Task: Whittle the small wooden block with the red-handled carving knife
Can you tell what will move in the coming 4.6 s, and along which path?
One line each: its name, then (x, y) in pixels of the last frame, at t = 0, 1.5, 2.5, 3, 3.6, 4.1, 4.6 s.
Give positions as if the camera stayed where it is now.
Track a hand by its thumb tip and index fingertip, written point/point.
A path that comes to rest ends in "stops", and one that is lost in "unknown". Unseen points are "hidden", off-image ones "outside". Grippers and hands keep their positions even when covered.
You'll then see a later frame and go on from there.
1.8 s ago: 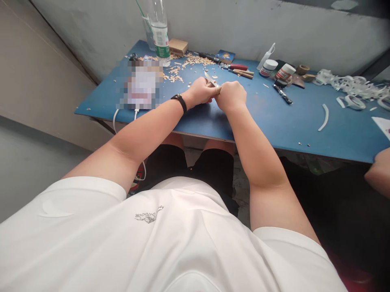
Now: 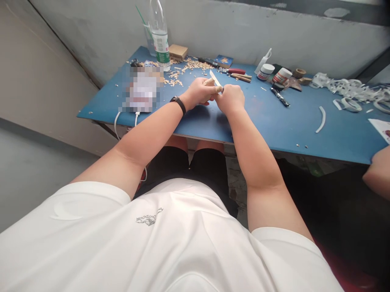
red-handled carving knife: (219, 86) (218, 89) (217, 86) (214, 91) (216, 87) (214, 92) (215, 88)
left hand: (229, 88)/(214, 91) (227, 93)/(214, 95) (222, 95)/(215, 90) (216, 100)/(213, 94) (218, 93)/(211, 95) (217, 97)/(211, 95) (217, 93)/(212, 92)
right hand: (214, 91)/(218, 96) (213, 92)/(216, 97) (211, 93)/(214, 94) (210, 98)/(210, 100) (210, 93)/(217, 98) (206, 99)/(209, 101) (211, 95)/(217, 99)

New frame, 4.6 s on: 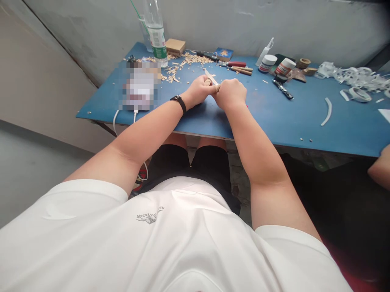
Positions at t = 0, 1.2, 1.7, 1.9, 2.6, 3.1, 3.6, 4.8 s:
right hand: (211, 90)/(217, 94) (211, 90)/(217, 94) (208, 89)/(215, 94) (211, 90)/(216, 94) (209, 89)/(215, 94) (211, 90)/(210, 91) (212, 92)/(211, 90) (214, 92)/(213, 96)

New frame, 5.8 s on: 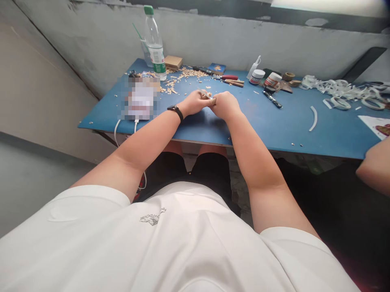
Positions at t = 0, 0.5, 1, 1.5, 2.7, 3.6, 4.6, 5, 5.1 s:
right hand: (210, 103)/(211, 107) (207, 101)/(213, 104) (206, 100)/(210, 105) (203, 104)/(208, 106) (207, 103)/(206, 100) (206, 98)/(208, 101) stops

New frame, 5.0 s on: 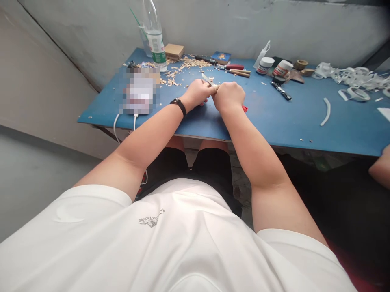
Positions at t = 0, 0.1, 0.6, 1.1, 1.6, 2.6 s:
left hand: (217, 88)/(210, 93) (218, 88)/(210, 94) (224, 92)/(213, 94) (222, 90)/(212, 95) (225, 86)/(210, 83) (220, 88)/(211, 89)
right hand: (215, 89)/(215, 93) (213, 89)/(214, 93) (208, 93)/(209, 96) (206, 93)/(209, 96) (212, 86)/(216, 90) (212, 90)/(214, 93)

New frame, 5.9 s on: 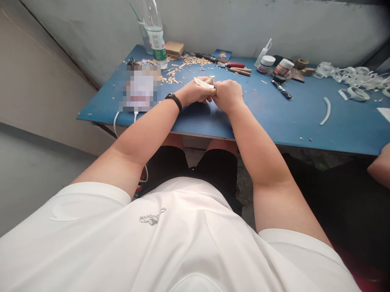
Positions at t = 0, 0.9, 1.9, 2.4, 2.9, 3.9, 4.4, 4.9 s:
red-handled carving knife: (210, 87) (210, 87) (211, 86) (211, 87) (213, 85) (221, 85) (223, 84) (211, 78)
small wooden block: (208, 82) (208, 83) (205, 84) (206, 83) (206, 82) (173, 75) (184, 81) (203, 76)
left hand: (216, 93)/(208, 90) (215, 95)/(209, 91) (214, 92)/(208, 90) (215, 93)/(209, 90) (220, 88)/(209, 87) (191, 88)/(179, 72) (196, 92)/(188, 86) (214, 78)/(209, 77)
right hand: (208, 94)/(210, 95) (212, 94)/(211, 97) (207, 91)/(210, 95) (208, 91)/(210, 95) (211, 91)/(213, 95) (213, 89)/(219, 94) (217, 89)/(219, 94) (203, 86)/(206, 87)

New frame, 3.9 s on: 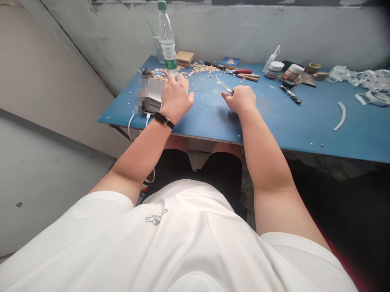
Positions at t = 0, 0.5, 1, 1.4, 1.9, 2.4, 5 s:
red-handled carving knife: (229, 90) (231, 89) (219, 85) (218, 92) (218, 91) (222, 89) (218, 96)
small wooden block: (183, 82) (193, 88) (211, 83) (212, 89) (211, 89) (212, 89) hidden
left hand: (199, 94)/(189, 79) (204, 98)/(197, 92) (222, 84)/(217, 83) (224, 96)/(218, 96) (224, 95)/(218, 95) (224, 90)/(214, 93) unknown
right hand: (221, 94)/(226, 99) (224, 94)/(227, 99) (211, 92)/(214, 93) (218, 97)/(217, 102) (218, 97)/(218, 100) (220, 94)/(222, 98) (210, 104)/(217, 105)

